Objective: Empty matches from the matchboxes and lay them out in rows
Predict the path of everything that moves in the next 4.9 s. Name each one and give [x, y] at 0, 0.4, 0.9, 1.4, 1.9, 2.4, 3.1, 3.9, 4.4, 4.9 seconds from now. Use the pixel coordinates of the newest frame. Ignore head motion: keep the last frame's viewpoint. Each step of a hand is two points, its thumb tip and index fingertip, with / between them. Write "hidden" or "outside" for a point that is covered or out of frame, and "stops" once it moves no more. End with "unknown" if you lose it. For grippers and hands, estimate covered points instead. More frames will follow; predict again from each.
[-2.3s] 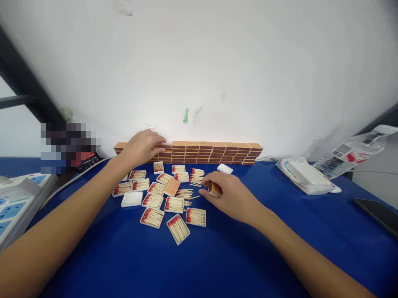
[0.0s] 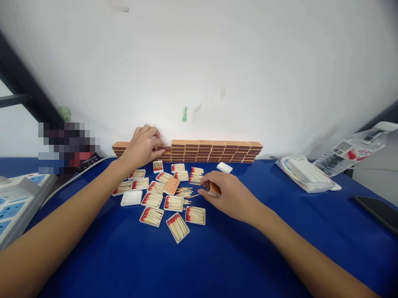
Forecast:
orange matchbox sleeve: hidden hidden [150, 143] [150, 143] [150, 144] [151, 145] [150, 145] [150, 142] [150, 145] [159, 142]
orange matchbox sleeve: [165, 148] [162, 143] [159, 118] [165, 150] stops
left hand: [164, 148]/[163, 148] [163, 145]/[162, 144] [162, 124]/[157, 121] [164, 153]/[165, 151] [167, 154]/[166, 154] [151, 148]/[151, 143] [151, 144]/[153, 145] [151, 145]/[156, 142] [157, 146]/[158, 148] [166, 142]/[166, 143]

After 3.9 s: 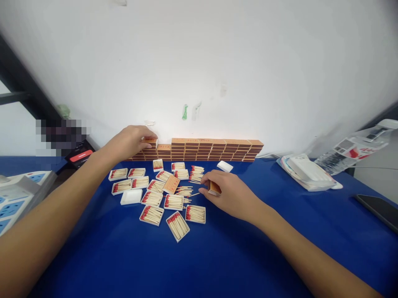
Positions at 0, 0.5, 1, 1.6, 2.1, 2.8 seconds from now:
orange matchbox sleeve: [150, 141] [150, 143] [158, 140] [180, 151] [185, 138] [182, 138]
left hand: [151, 143]/[156, 141] [157, 144]/[158, 147] [166, 140]/[166, 142] [186, 154]/[188, 156] [185, 139]/[189, 140] [215, 194]/[208, 183]
right hand: [203, 189]/[205, 189] [203, 189]/[205, 189] [203, 189]/[205, 189] [206, 185]/[207, 183] [207, 183]/[207, 178] [205, 193]/[202, 169]

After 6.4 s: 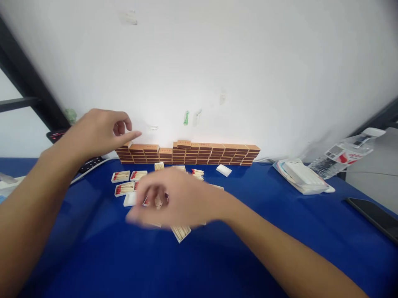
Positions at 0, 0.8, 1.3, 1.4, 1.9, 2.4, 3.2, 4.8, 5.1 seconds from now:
orange matchbox sleeve: hidden [171, 173] [169, 155] [171, 155] [162, 149] [138, 148] stops
left hand: [138, 135]/[127, 134] [162, 171]/[164, 156] [174, 157]/[175, 155] [174, 157]/[175, 153] [165, 153]/[167, 145] [142, 148]/[146, 145] [142, 148]/[146, 145] [124, 143]/[119, 135] unknown
right hand: [142, 211]/[155, 203] [174, 184]/[162, 168] [175, 160]/[169, 150] [175, 155]/[171, 148] [173, 146]/[171, 144] [172, 153]/[170, 152] [170, 156]/[168, 154] stops

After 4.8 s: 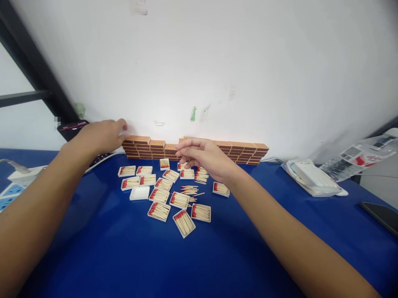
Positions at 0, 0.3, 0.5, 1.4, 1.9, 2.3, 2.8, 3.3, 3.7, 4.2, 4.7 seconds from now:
white matchbox tray: [221, 190] [221, 190] [221, 190] [221, 190] [221, 190] [221, 189] [206, 183] [203, 177] [204, 177] [231, 167] [261, 188]
right hand: [179, 152]/[176, 150] [179, 152]/[175, 152] [178, 154]/[175, 152] [179, 162]/[176, 162] [208, 161]/[210, 164] [221, 197]/[220, 185] [206, 188]/[204, 186] [208, 176]/[206, 170] [206, 182]/[202, 174] [230, 172]/[231, 167] [261, 193]/[263, 187]

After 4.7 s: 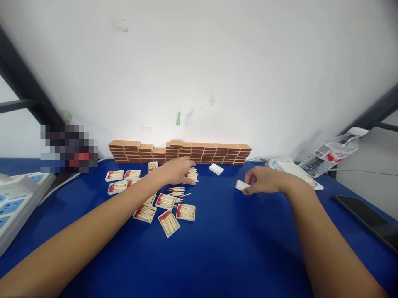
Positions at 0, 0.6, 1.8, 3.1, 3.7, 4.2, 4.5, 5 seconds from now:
left hand: [195, 184]/[194, 167] [195, 185]/[196, 170] [189, 185]/[194, 167] [179, 182]/[179, 178] [181, 192]/[187, 183] [181, 187]/[185, 179] [183, 184]/[187, 169] [183, 180]/[192, 168]
right hand: [245, 192]/[247, 186] [239, 185]/[244, 180] [202, 165]/[199, 157] [203, 160]/[194, 161] [198, 160]/[192, 158] [200, 159]/[191, 158] [197, 162]/[191, 161] [198, 163]/[192, 159]

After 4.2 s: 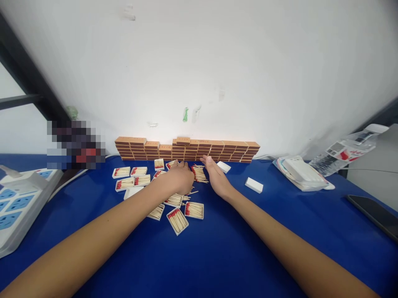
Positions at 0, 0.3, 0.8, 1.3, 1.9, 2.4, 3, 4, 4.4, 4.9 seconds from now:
left hand: [188, 185]/[191, 176] [189, 181]/[193, 166] [190, 177]/[198, 165] [191, 173]/[196, 170] [191, 181]/[195, 168] [196, 183]/[194, 172] [193, 180]/[193, 169] [193, 184]/[194, 169] stops
right hand: [208, 156]/[197, 155] [205, 159]/[197, 158] [206, 160]/[199, 156] [200, 170]/[195, 162] [210, 183]/[211, 183] stops

